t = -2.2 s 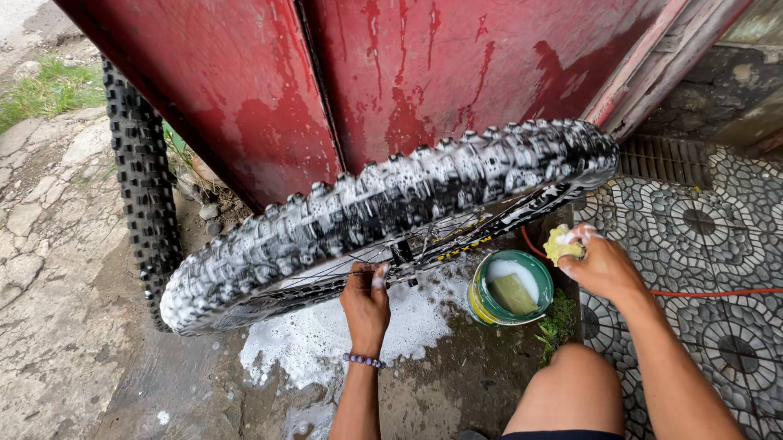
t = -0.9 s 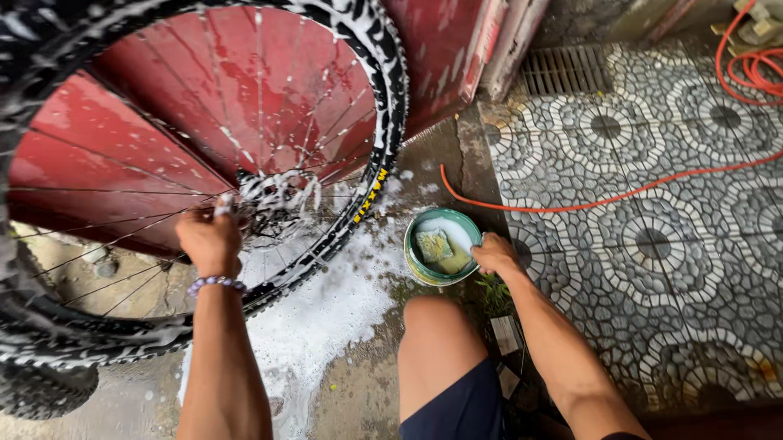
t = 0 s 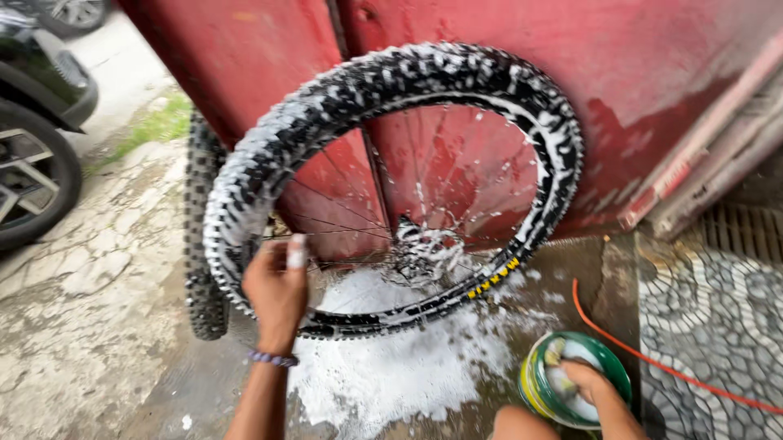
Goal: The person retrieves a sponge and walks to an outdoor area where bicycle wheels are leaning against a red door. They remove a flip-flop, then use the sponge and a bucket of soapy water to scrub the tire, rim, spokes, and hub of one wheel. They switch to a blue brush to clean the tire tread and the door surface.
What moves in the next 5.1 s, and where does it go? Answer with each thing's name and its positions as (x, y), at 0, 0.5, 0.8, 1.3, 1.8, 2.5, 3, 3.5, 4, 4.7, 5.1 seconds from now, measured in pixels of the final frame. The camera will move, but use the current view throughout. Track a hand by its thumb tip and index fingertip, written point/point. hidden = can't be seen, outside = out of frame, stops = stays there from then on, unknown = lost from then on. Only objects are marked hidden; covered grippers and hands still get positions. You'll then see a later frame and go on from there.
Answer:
soapy Maxxis bicycle wheel: (398, 202) (408, 209) (405, 220) (404, 270) (404, 261) (394, 262) (381, 271) (389, 265) (397, 260) (397, 249) (393, 232)
blue scrub brush: hidden hidden hidden hidden (571, 382) (219, 231) (272, 184) (309, 144) (385, 114) (584, 273) (591, 239)
left hand: (297, 243)/(296, 249) (252, 248)/(217, 239) (280, 272)/(234, 256) (306, 163)/(261, 150) (242, 354)/(231, 354) (255, 329)/(225, 319) (284, 202)/(233, 166) (292, 202)/(243, 172) (305, 206)/(259, 174) (296, 209)/(255, 184) (291, 206)/(242, 181)
right hand: (550, 355)/(542, 358) (542, 341)/(536, 346) (536, 345)/(534, 347) (559, 371)/(558, 366) (552, 385)/(563, 380) (233, 241)/(242, 222) (298, 182)/(300, 181) (335, 155)/(353, 140) (406, 137)/(421, 134) (579, 247)/(591, 247) (574, 253)/(596, 251)

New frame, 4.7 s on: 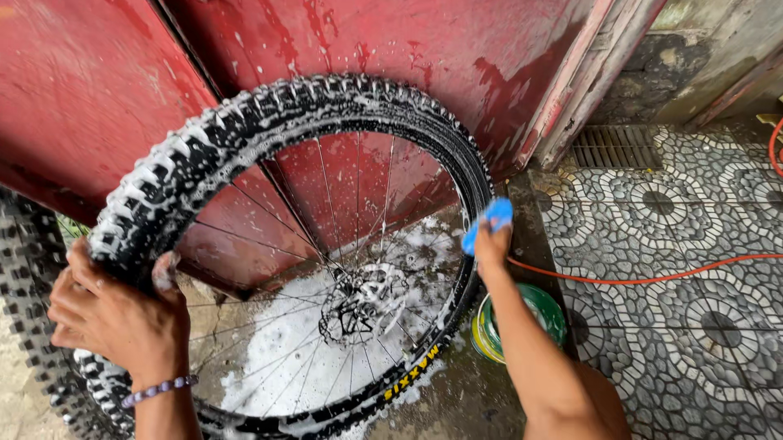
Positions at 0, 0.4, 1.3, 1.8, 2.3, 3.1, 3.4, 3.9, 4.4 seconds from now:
soapy Maxxis bicycle wheel: (312, 269) (302, 252) (290, 256) (295, 255) (307, 254) (314, 248) (312, 255) (324, 264) (318, 265)
blue scrub brush: (488, 225) (484, 192) (391, 130) (461, 162) (473, 287) (460, 300) (440, 340) (381, 404) (363, 397)
left hand: (165, 268)/(85, 258) (156, 267)/(62, 260) (151, 268)/(56, 256) (161, 266)/(68, 257) (163, 268)/(86, 265) (162, 265)/(110, 272) (162, 251)/(68, 237) (146, 250)/(80, 218) (174, 237)/(76, 227)
right hand: (477, 203)/(486, 199) (474, 209)/(490, 202) (406, 158)/(410, 149) (457, 187)/(472, 177) (465, 295)/(472, 298) (456, 285)/(465, 285) (430, 343)/(440, 343) (360, 407)/(367, 404) (355, 411)/(353, 391)

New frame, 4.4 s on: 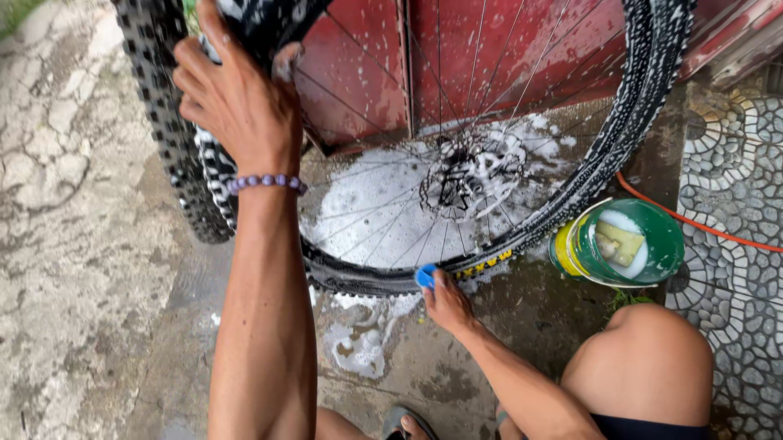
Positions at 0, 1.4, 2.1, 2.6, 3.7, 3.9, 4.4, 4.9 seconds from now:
soapy Maxxis bicycle wheel: (440, 128) (450, 124) (447, 115) (456, 96) (438, 133) (431, 143) (388, 166) (430, 146)
blue scrub brush: (427, 277) (229, 191) (367, 304) (279, 273) outside outside (607, 237) (612, 223)
left hand: (293, 49)/outside (188, 270)/(184, 247) (249, 254)/(259, 237) (212, 262)/(264, 236) (277, 228)/(239, 224) (271, 225)/(246, 218) (329, 171)/(192, 88) (550, 20)/outside
right hand: (417, 287)/(419, 270) (252, 227)/(252, 214) (361, 315)/(347, 315) (274, 274)/(268, 276) (276, 0)/outside outside (613, 248)/(602, 237) (597, 212)/(598, 205)

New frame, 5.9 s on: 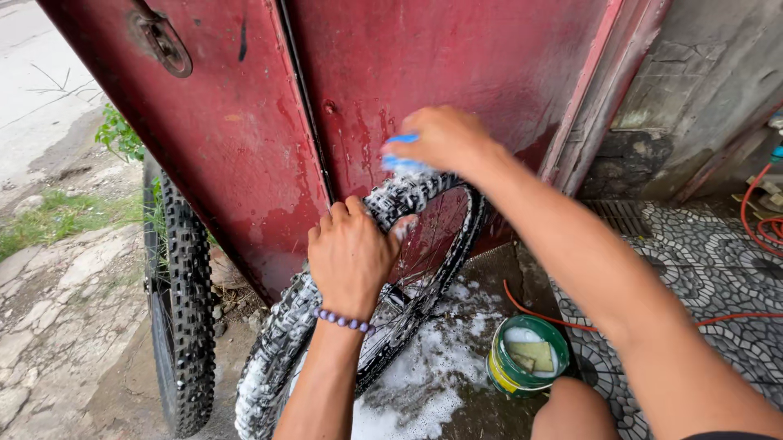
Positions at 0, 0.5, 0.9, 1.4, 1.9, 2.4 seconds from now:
soapy Maxxis bicycle wheel: (367, 299) (393, 267) (409, 238) (389, 284) (383, 304) (395, 306)
blue scrub brush: (404, 154) (444, 139) (446, 185) (474, 208) (480, 219) (418, 258)
left hand: (415, 220)/(358, 218) (433, 205)/(378, 195) (424, 241)/(385, 225) (388, 316)/(372, 275) (403, 352)/(363, 311) (419, 343)/(380, 311)
right hand: (390, 157)/(411, 143) (434, 138)/(452, 130) (443, 188)/(458, 192) (465, 195)/(486, 208) (459, 215)/(477, 221) (411, 256)/(427, 258)

